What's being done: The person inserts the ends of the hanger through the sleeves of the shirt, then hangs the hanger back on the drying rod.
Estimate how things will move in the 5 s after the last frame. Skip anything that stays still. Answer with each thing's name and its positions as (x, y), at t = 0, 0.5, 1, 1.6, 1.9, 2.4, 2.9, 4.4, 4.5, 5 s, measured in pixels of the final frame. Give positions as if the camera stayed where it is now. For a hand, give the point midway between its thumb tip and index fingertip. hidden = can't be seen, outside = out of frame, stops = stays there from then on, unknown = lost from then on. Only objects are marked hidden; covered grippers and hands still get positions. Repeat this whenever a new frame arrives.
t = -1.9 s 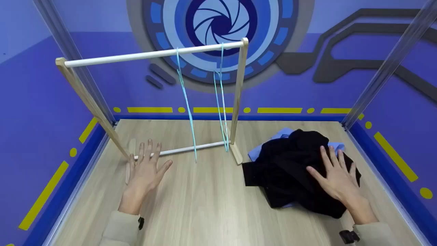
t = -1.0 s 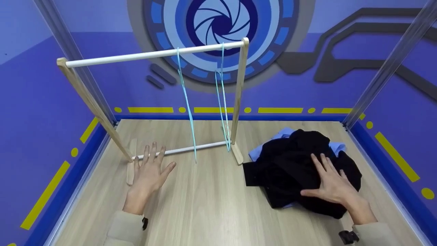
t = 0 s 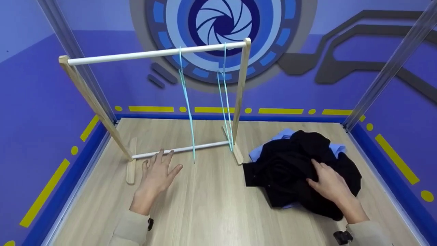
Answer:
black shirt: (303, 172) (303, 172) (303, 172) (303, 172) (303, 172) (302, 172) (301, 172) (296, 174) stops
left hand: (180, 160) (186, 163) (188, 165) (190, 166) (192, 167) (200, 168) (208, 173) (247, 180) (248, 180) (251, 182)
right hand: (311, 171) (311, 173) (314, 167) (312, 172) (315, 171) (314, 168) (309, 166) (286, 174) (284, 175) (278, 178)

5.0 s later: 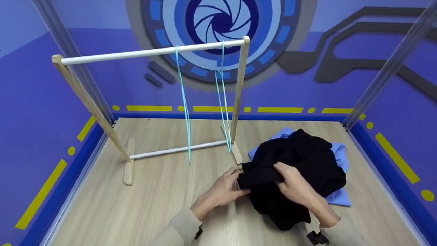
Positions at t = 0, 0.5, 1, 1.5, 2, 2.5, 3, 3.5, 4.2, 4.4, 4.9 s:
black shirt: (293, 176) (291, 176) (288, 176) (287, 177) (287, 179) (287, 180) (284, 182) (279, 185) (267, 187) stops
left hand: (250, 182) (251, 179) (244, 179) (243, 181) (245, 183) (240, 181) (242, 178) (243, 178) (244, 174) (244, 175) (242, 178)
right hand: (277, 178) (277, 178) (275, 173) (281, 170) (287, 164) (284, 166) (285, 171) (277, 171) (264, 176) stops

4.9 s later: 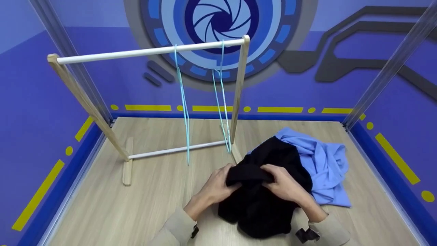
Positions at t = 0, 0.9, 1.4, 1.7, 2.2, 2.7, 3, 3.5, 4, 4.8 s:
black shirt: (264, 189) (261, 189) (253, 192) (247, 194) (240, 193) (238, 188) (237, 190) (237, 191) (236, 191) (233, 191)
left hand: (242, 179) (239, 178) (232, 173) (225, 172) (221, 167) (220, 163) (218, 165) (213, 165) (212, 165) (210, 165)
right hand: (263, 178) (273, 171) (264, 176) (256, 175) (248, 169) (250, 158) (248, 163) (256, 165) (265, 177) (259, 183)

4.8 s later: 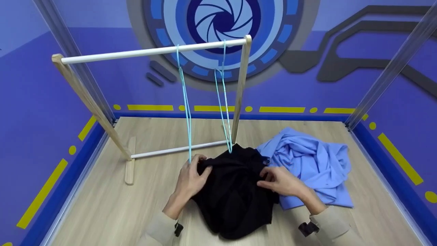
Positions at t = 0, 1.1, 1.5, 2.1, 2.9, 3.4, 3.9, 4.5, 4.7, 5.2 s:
black shirt: (235, 191) (236, 186) (238, 184) (241, 182) stops
left hand: (212, 165) (214, 168) (217, 166) (215, 167) (221, 172) (219, 168) (222, 166) (216, 165) (218, 165) (215, 166)
right hand: (261, 183) (270, 165) (275, 156) (280, 150) (279, 151) (275, 155) (271, 159) (273, 155) (274, 155) (280, 151)

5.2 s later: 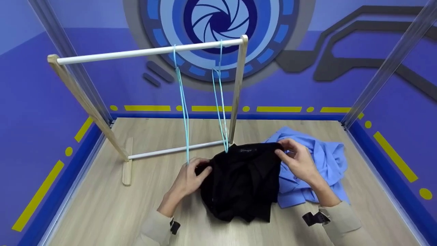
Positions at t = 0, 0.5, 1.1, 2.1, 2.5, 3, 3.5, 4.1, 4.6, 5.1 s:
black shirt: (241, 182) (240, 181) (239, 181) (232, 177) (228, 180) (227, 181) (224, 184) (222, 185) stops
left hand: (212, 166) (200, 178) (199, 174) (189, 157) (190, 162) (197, 160) (207, 161) (210, 160) (204, 161) (200, 159)
right hand: (277, 150) (280, 150) (281, 150) (284, 145) (284, 144) (279, 147) (272, 152) (267, 156) (264, 158) (269, 163)

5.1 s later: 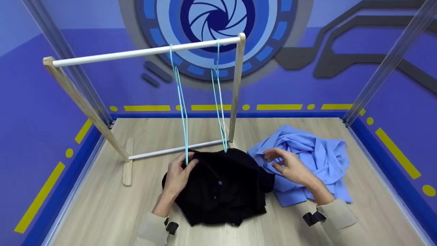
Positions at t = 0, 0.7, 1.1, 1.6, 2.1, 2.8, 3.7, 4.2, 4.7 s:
right hand: (269, 162) (274, 179) (272, 168) (282, 155) (286, 148) (284, 151) (274, 155) (257, 166) (256, 168)

